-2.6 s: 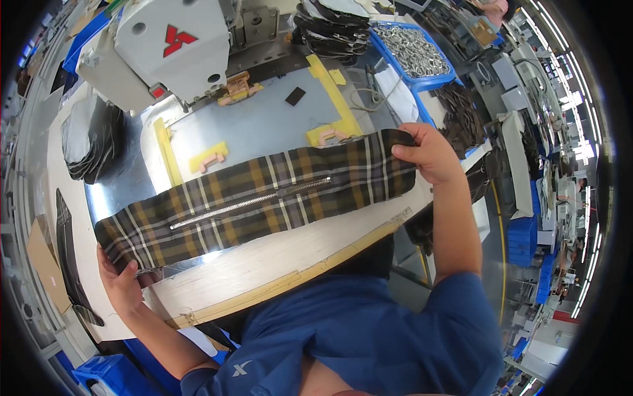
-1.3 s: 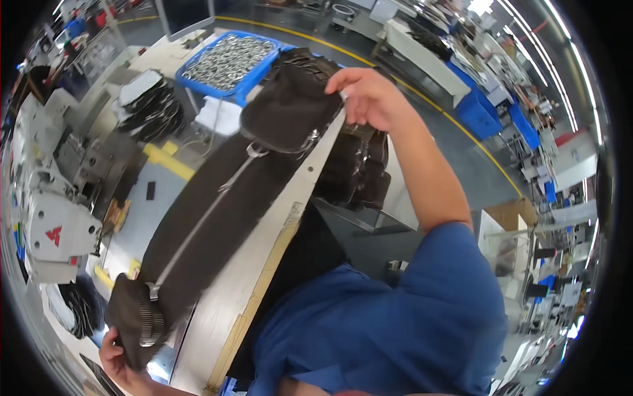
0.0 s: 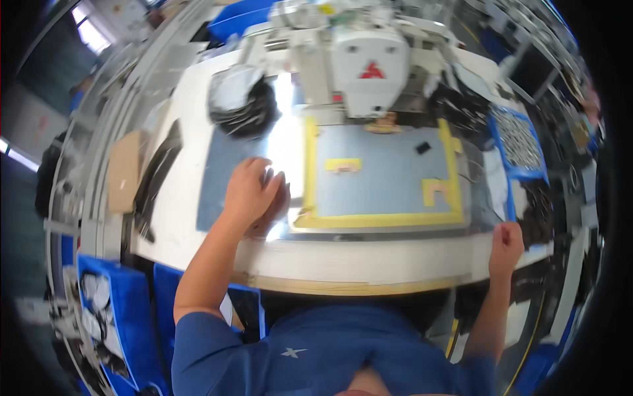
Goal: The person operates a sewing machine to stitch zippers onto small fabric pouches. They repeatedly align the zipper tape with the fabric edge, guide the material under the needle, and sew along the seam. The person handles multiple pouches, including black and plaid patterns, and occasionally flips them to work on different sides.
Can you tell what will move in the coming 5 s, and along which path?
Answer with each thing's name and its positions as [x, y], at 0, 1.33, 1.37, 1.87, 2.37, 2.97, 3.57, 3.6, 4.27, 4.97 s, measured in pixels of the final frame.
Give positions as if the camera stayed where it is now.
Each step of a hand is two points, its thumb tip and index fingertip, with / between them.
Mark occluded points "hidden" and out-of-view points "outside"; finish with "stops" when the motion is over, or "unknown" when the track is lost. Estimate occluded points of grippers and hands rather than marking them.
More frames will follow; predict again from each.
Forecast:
long black and plaid zipper panel: hidden [394, 142] [393, 151] [369, 190] [381, 198] [384, 189] [375, 193] [376, 193] [375, 197] [374, 216]
left hand: [276, 175]/[268, 164] [337, 166]/[349, 159] [339, 161]/[347, 152] [362, 173]/[372, 149] [373, 215]/[376, 199] [358, 210]/[371, 204] [351, 225]/[368, 225] [351, 225]/[368, 226] [355, 208]/[355, 212] [359, 217]/[359, 222]
right hand: [499, 228]/[501, 230] [361, 207]/[363, 174] [370, 205]/[368, 175] [384, 152]/[381, 130] [388, 179]/[375, 158] [386, 198]/[381, 174] [374, 201]/[373, 174] [373, 200]/[371, 173] [397, 197]/[390, 173] [394, 212]/[387, 195]

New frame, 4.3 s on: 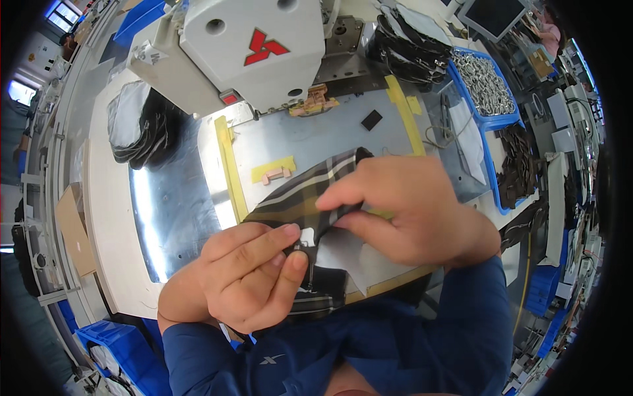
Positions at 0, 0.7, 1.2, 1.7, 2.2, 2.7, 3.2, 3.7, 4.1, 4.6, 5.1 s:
long black and plaid zipper panel: [315, 233] [318, 264] [310, 260] [316, 261] [318, 260] [326, 245] [326, 220] [340, 194] [338, 188] stops
left hand: [292, 249]/[292, 261] [301, 262]/[300, 276] [284, 301]/[269, 275] [290, 279]/[295, 282] [294, 279]/[284, 287] [311, 302]/[312, 272] [314, 178]/[299, 149] [336, 193]/[318, 134] [335, 199]/[318, 140] stops
right hand: [346, 223]/[328, 200] [344, 251]/[329, 240] [355, 276]/[343, 261] [349, 287]/[340, 282] [348, 287]/[344, 279] [351, 276]/[348, 267] [332, 157]/[337, 148] [330, 123]/[339, 113] [330, 160]/[330, 134] stops

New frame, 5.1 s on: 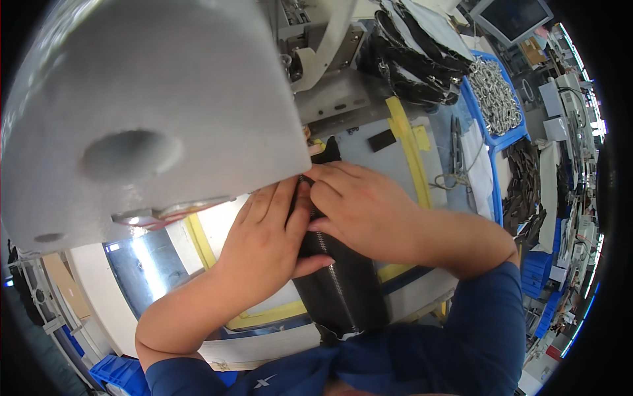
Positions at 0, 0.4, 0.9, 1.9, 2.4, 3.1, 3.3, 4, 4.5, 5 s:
long black and plaid zipper panel: [329, 251] [327, 253] [336, 251] [341, 257] [332, 254] [321, 258] [311, 263] [306, 258] [298, 256] [325, 251]
small black rectangular tab: [381, 141] [381, 141] [362, 144] hidden hidden hidden hidden hidden hidden hidden
left hand: [324, 260]/[303, 193] [326, 259]/[304, 193] [326, 261]/[330, 218] [334, 274]/[332, 219] [318, 242]/[301, 191] [301, 233]/[285, 185] [296, 236]/[275, 185] [290, 243]/[269, 189] [283, 238]/[260, 187] [308, 256]/[290, 185]
right hand: [318, 225]/[314, 190] [333, 208]/[326, 178] [366, 154]/[362, 141] [325, 192]/[313, 177] [324, 190]/[312, 178] [319, 201]/[314, 187] [304, 198]/[296, 180] [299, 201]/[293, 186] [347, 166]/[350, 155] [497, 127]/[495, 121]

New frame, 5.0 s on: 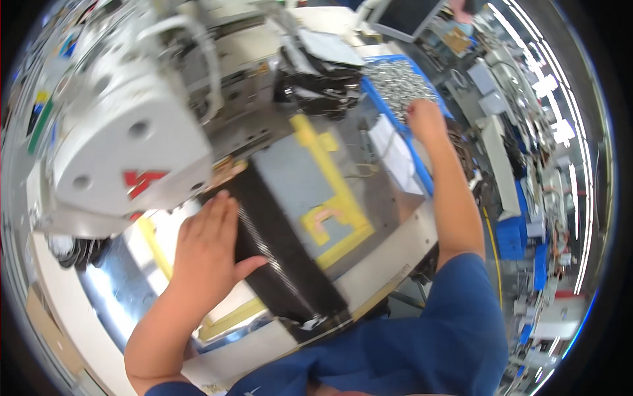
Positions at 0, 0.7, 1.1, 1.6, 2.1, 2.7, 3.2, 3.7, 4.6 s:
long black and plaid zipper panel: [269, 252] [280, 253] [282, 254] [283, 253] [276, 250] [269, 259] [262, 263] [259, 266] [269, 279]
metal D-ring: hidden [241, 199] [238, 195] [235, 186] hidden hidden hidden hidden hidden
left hand: [257, 261]/[228, 202] [269, 260]/[243, 207] [268, 260]/[242, 208] [268, 258]/[237, 200] [262, 258]/[236, 199] [252, 249]/[224, 200] [240, 250]/[214, 207] [242, 248]/[211, 207] [266, 268]/[208, 204]
right hand: [413, 116]/[410, 111] [254, 194]/[246, 192] [253, 194]/[248, 190] [250, 181]/[242, 176] [261, 199]/[245, 185] [247, 200]/[236, 189] [239, 204]/[236, 197] [238, 209]/[235, 199] [240, 246]/[225, 194]

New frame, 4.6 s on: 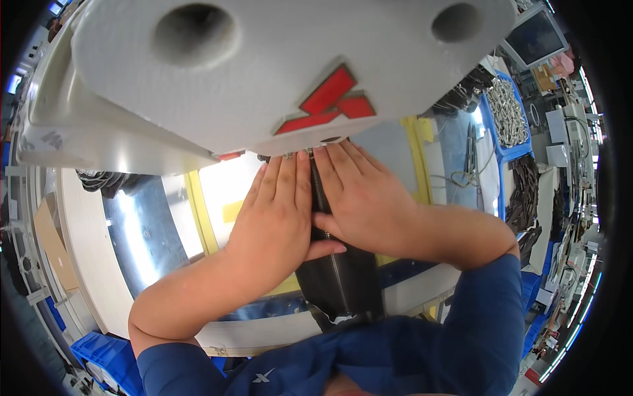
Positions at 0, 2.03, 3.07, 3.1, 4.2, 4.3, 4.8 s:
long black and plaid zipper panel: [335, 259] [331, 236] [353, 295] stops
small gray-lined zipper pouch: hidden hidden [346, 236] [343, 231] [331, 228] [335, 222] [327, 239]
left hand: [337, 247]/[300, 158] [182, 171]/[167, 150] [301, 209]/[295, 195] [304, 205]/[295, 194] [294, 205]/[287, 178] [291, 209]/[290, 183] [288, 204]/[291, 181]
right hand: [318, 215]/[322, 153] [313, 203]/[325, 137] [355, 234]/[323, 172] [351, 228]/[324, 168] [345, 192]/[348, 180] [349, 189]/[352, 181] [344, 193]/[346, 185]

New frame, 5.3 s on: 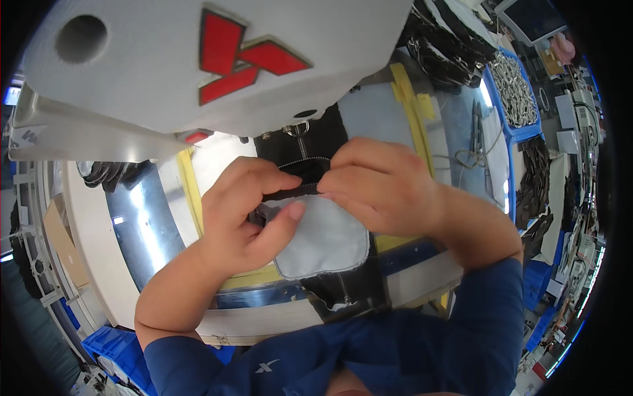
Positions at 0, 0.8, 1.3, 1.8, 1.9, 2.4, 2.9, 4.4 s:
small gray-lined zipper pouch: [318, 224] [317, 226] [317, 227] [318, 229] [318, 229] [319, 218] [314, 174] [313, 165]
left hand: [292, 202]/[291, 186] [297, 201]/[293, 188] [295, 196]/[295, 187] [295, 193]/[295, 185] [294, 192]/[296, 184] [286, 173]/[280, 167] [261, 136]/[252, 123] [263, 133]/[257, 118]
right hand: [335, 189]/[330, 189] [340, 190]/[330, 190] [324, 192]/[321, 179] [327, 186]/[326, 177] [325, 185]/[326, 179] [319, 158]/[320, 155] [308, 113]/[321, 111] [313, 107]/[329, 104]

